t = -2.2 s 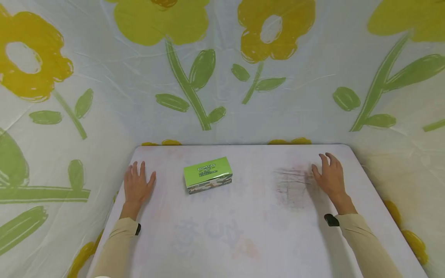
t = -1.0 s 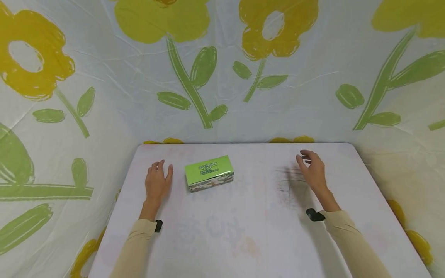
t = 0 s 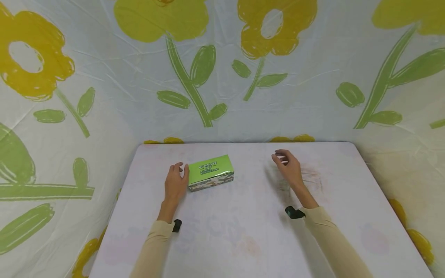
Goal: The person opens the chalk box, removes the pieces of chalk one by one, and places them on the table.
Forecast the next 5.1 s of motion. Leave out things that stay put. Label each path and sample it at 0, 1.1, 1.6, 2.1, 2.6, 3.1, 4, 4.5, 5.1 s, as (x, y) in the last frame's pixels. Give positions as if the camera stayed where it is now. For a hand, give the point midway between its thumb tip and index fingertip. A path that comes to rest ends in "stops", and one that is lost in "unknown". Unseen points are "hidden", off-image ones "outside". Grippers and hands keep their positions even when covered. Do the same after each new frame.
green cardboard chalk box: (210, 173) (218, 173) (225, 171) (229, 172) (230, 174) (232, 178) stops
left hand: (192, 165) (203, 166) (210, 165) (214, 166) (216, 169) (221, 178) stops
right hand: (282, 154) (256, 160) (253, 159) (257, 161) (259, 163) (261, 167) (244, 180) stops

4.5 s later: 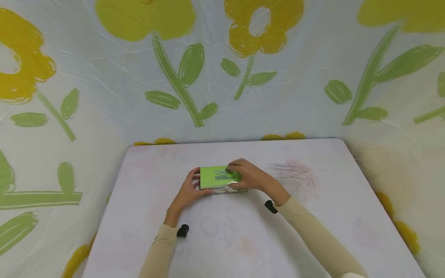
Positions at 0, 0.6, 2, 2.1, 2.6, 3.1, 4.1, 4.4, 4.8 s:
right hand: (236, 178) (235, 177) (252, 168) (252, 169) (253, 162) (252, 157) (251, 160) (252, 160) (253, 165)

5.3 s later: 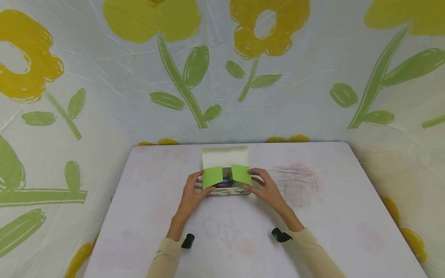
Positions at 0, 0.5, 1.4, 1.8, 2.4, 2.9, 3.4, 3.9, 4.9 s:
left hand: (216, 180) (215, 180) (209, 185) (209, 188) (210, 188) (211, 189) (220, 188) stops
right hand: (254, 179) (256, 178) (263, 182) (263, 183) (261, 185) (261, 185) (256, 184) (243, 173) (234, 179)

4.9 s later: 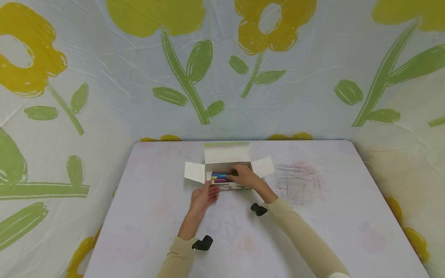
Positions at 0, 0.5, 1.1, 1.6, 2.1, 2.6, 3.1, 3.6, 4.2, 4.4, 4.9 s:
blue chalk stick: (222, 177) (222, 177) (222, 177) (222, 177) (225, 174) (227, 172) (229, 170) (244, 157) (268, 146) (274, 148) (278, 160)
right hand: (235, 176) (236, 179) (235, 178) (235, 176) (232, 178) (232, 178) (239, 173) (253, 161) (276, 148) (282, 150) (287, 163)

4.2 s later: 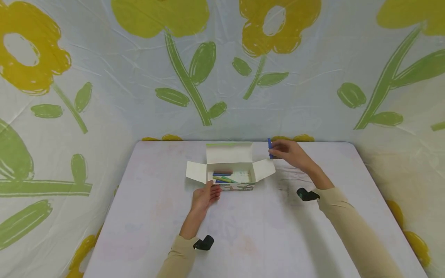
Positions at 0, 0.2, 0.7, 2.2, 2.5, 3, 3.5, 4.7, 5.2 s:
blue chalk stick: (270, 148) (276, 150) (280, 162) (284, 175) stops
right hand: (277, 150) (283, 151) (288, 164) (295, 161) (289, 154) (271, 154) (252, 164) (233, 179) (234, 180)

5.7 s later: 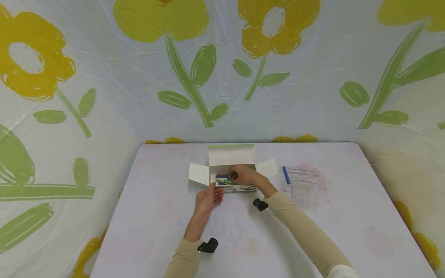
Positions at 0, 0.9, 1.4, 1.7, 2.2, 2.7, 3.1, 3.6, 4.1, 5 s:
green chalk stick: (226, 181) (243, 170) (260, 159) (271, 155) (287, 157) (293, 167) (294, 175) stops
right hand: (238, 181) (248, 169) (267, 157) (280, 153) (296, 154) (302, 164) (301, 173) (302, 170) (297, 160) (271, 153)

